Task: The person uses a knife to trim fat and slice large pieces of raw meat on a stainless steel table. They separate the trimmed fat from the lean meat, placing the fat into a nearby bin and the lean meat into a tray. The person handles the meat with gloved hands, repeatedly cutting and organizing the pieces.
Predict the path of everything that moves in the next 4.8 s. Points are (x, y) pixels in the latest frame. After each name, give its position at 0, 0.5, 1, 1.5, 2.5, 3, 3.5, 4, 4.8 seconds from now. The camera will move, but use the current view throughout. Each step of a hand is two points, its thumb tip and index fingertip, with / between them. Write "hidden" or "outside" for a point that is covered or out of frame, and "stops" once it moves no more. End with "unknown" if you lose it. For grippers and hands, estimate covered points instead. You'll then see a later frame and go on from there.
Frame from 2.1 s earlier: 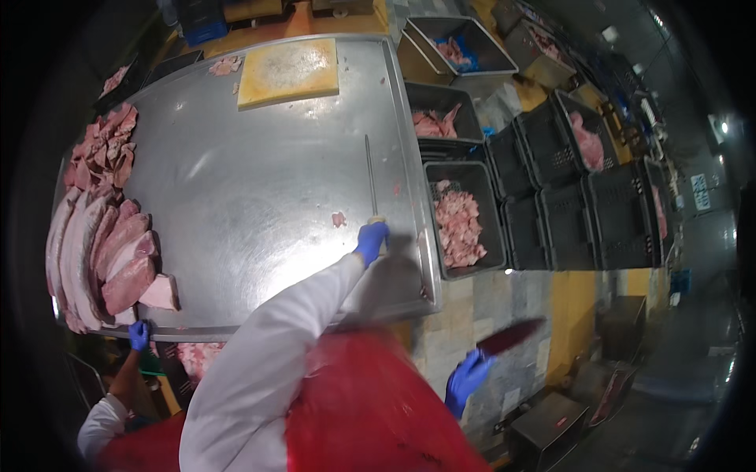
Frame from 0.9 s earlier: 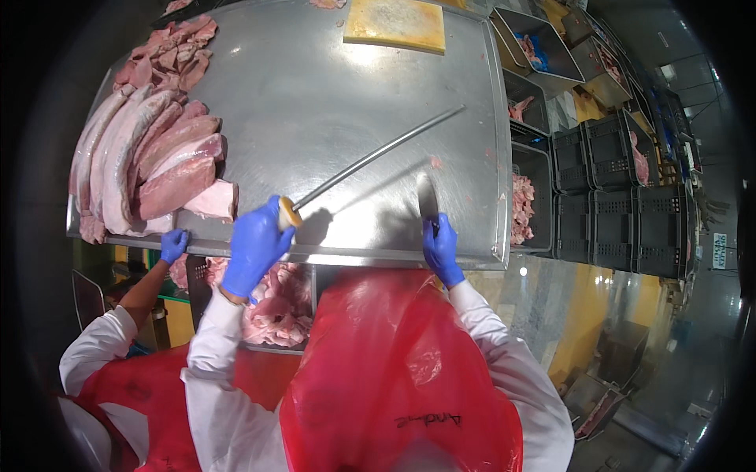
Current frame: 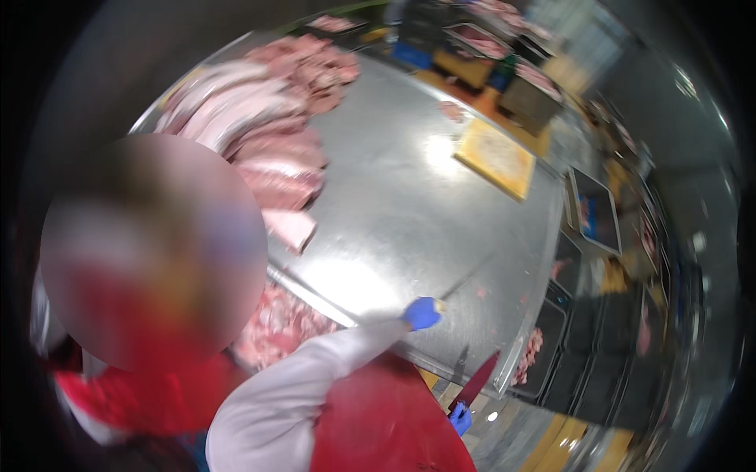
honing steel with cream handle: (458, 286) (504, 293) stops
large knife with black handle: (474, 386) (481, 387) (480, 406) (478, 389) (463, 364) (470, 355) (467, 365) (466, 357) (480, 414)
long fat-covered pork loin: (242, 118) (242, 118) (242, 118) (242, 118) (242, 118) (242, 118) (248, 128) (270, 170) (429, 298)
lean pink pork loin: (279, 189) (279, 189) (271, 190) (244, 206) (234, 232) (251, 226) (246, 217) stops
left hand: (439, 311)/(441, 310) (365, 239)/(350, 231) (287, 181)/(254, 206) (232, 218)/(235, 215) (211, 204)/(199, 206) (236, 213)/(236, 219) (228, 155)/(213, 131) (274, 206)/(246, 181) (435, 258)/(419, 247)
right hand: (461, 405)/(454, 407) (468, 403)/(459, 409) (469, 425)/(461, 431) (469, 404)/(461, 412) (454, 385)/(448, 392) (463, 372)/(459, 385) (460, 386)/(455, 397) (459, 375)/(452, 384) (467, 426)/(458, 428)

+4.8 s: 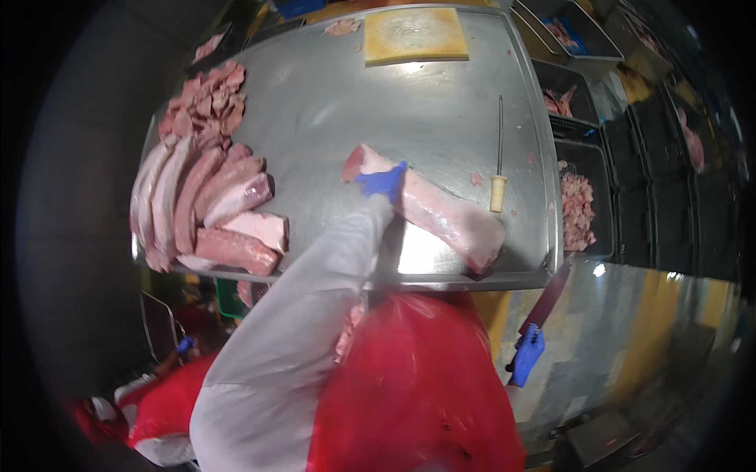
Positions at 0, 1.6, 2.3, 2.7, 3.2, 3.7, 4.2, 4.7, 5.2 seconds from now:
honing steel with cream handle: (500, 159) (500, 159) (503, 149) (512, 225) (423, 255) (386, 262) (353, 250) (460, 219) (514, 139)
large knife with black handle: (542, 307) (527, 296) (543, 319) (479, 241) (388, 279) (487, 260) (468, 274) (536, 304) (559, 264)
long fat-covered pork loin: (428, 206) (429, 221) (405, 216) stops
left hand: (405, 165)/(388, 163) (431, 230)/(429, 201) (504, 187)/(500, 180) (485, 285)/(483, 284) (431, 326)/(428, 316) (325, 299)/(321, 276) (283, 279)/(278, 254) (449, 263)/(448, 251) (524, 174)/(512, 162)
right hand: (532, 327)/(525, 331) (528, 323)/(526, 326) (525, 337)/(523, 339) (500, 262)/(507, 253) (438, 268)/(439, 257) (500, 285)/(503, 283) (488, 287)/(492, 289) (523, 320)/(518, 324) (557, 290)/(553, 298)

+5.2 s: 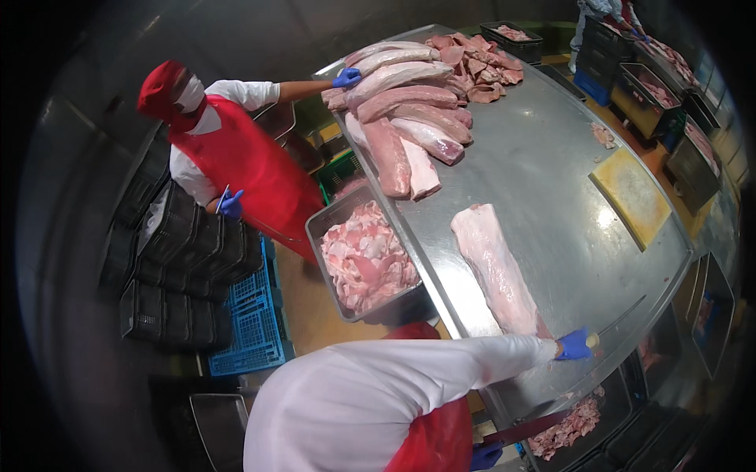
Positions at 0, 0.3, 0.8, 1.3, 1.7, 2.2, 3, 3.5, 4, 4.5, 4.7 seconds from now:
large knife with black handle: (526, 431) (558, 438) (514, 385) (515, 370) (508, 365) (514, 356) (531, 332) (514, 332) (543, 401) (529, 317) (538, 284)
long fat-covered pork loin: (499, 271) (504, 281) (499, 284) (499, 284) (499, 284) (499, 284) (493, 289) (500, 276) (510, 283) stops
left hand: (587, 353)/(590, 338) (515, 356)/(516, 349) (393, 308)/(396, 298) (399, 300)/(401, 294) (409, 283)/(414, 278) (429, 243)/(432, 238) (439, 243)/(441, 239) (429, 242)/(424, 234) (530, 304)/(543, 296) (525, 283)/(530, 277) (542, 297)/(542, 290)
right hand: (503, 442)/(493, 444) (531, 440)/(524, 438) (502, 410)/(507, 405) (500, 395)/(517, 386) (499, 383)/(514, 375) (508, 373)/(525, 365) (510, 355)/(527, 348) (502, 356)/(516, 345) (525, 428)/(541, 418) (524, 337)/(536, 326) (529, 307)/(533, 300)

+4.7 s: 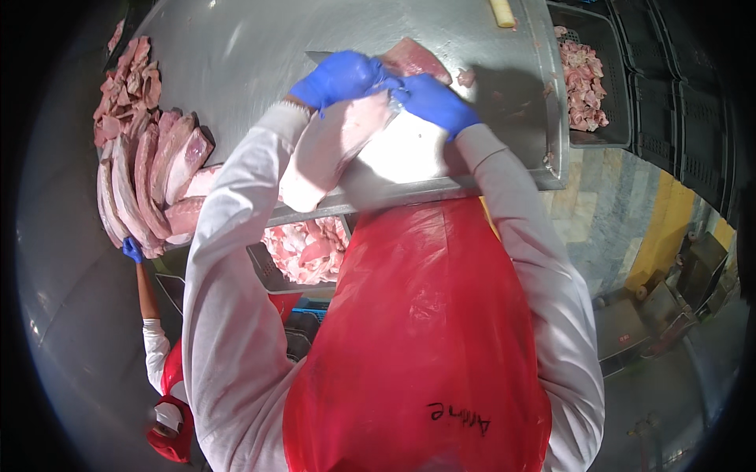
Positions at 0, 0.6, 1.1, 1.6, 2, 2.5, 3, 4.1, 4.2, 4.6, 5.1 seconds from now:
large knife with black handle: (372, 77) (372, 110) (354, 138) (379, 99) (423, 124) (435, 110) (422, 92) (386, 121) (380, 124) (408, 143) (403, 144)
long fat-covered pork loin: (357, 122) (339, 134) (339, 134) (339, 134) (339, 134) (339, 134) (363, 133) (354, 144) (350, 141) (337, 144) (337, 144)
short strip of trimmed fat: hidden (345, 91) (322, 93) hidden hidden hidden hidden hidden hidden hidden hidden
left hand: (387, 86)/(378, 79) (363, 77)/(376, 67) (351, 64)/(343, 62) (83, 220)/(89, 199) (332, 271)/(328, 270) (294, 125)/(291, 120) (277, 179)/(276, 177) (275, 178)/(274, 176) (271, 175)/(269, 173) (270, 132)/(273, 128) (327, 104)/(330, 99)
right hand: (399, 98)/(393, 87) (401, 129)/(396, 124) (369, 146)/(365, 140) (413, 125)/(404, 104) (456, 149)/(453, 124) (465, 129)/(458, 103) (457, 101)/(446, 82) (411, 130)/(405, 109) (405, 133)/(397, 112) (447, 150)/(423, 127) (433, 170)/(429, 142)

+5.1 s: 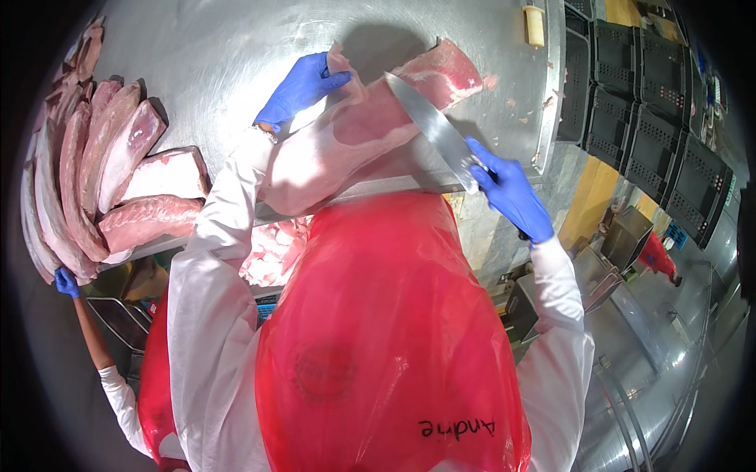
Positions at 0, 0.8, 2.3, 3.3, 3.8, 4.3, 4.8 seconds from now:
large knife with black handle: (443, 139) (359, 122) (297, 187) (298, 170) (395, 109) (432, 141) (439, 144)
long fat-covered pork loin: (369, 122) (369, 122) (369, 122) (369, 122) (369, 122) (346, 128) (357, 116)
long strip of trimmed fat: (344, 73) (308, 89) (278, 248) hidden hidden hidden hidden
left hand: (350, 77)/(348, 72) (322, 85)/(328, 79) (255, 90)/(259, 103) unknown
right hand: (476, 171)/(470, 142) (395, 124)/(373, 109) (313, 177)/(314, 170) (319, 161)/(299, 144) (426, 134)/(421, 104) (458, 163)/(457, 141) (463, 169)/(463, 145)

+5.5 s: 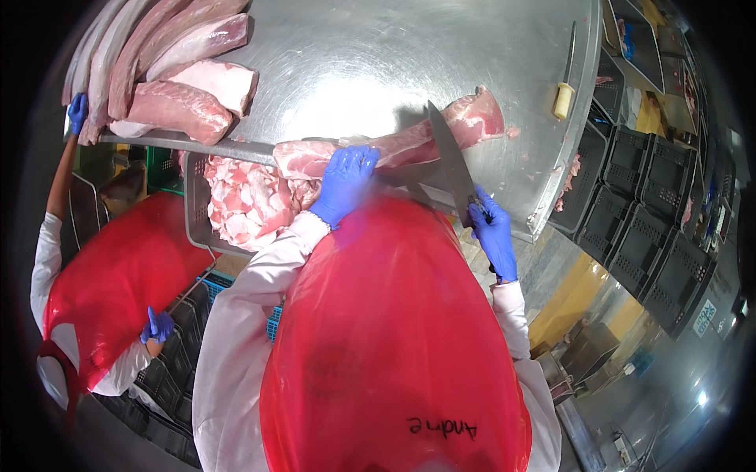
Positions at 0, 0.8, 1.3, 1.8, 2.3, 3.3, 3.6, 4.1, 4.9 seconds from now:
large knife with black handle: (455, 171) (431, 205) (414, 208) (494, 165) (510, 123) (542, 123) (542, 123) (523, 159) (522, 164)
long fat-covered pork loin: (396, 147) (386, 150) (381, 154) (393, 154) (394, 153) (394, 153) (394, 148) (403, 144) (391, 137)
left hand: (374, 176)/(372, 150) (357, 179)/(348, 169) (351, 190)/(346, 184) (359, 164)/(363, 145) (379, 121)/(380, 119) (299, 51)/(292, 37) (339, 173)/(339, 143) (329, 183)/(325, 147) (307, 158)/(289, 134)
right hand: (473, 206)/(475, 188) (483, 205)/(483, 212) (476, 209)/(480, 221) (515, 181)/(509, 184) (488, 145)/(500, 136) (572, 29)/(568, 21) (456, 104)/(450, 94) (512, 191)/(514, 192) (502, 192)/(507, 179)

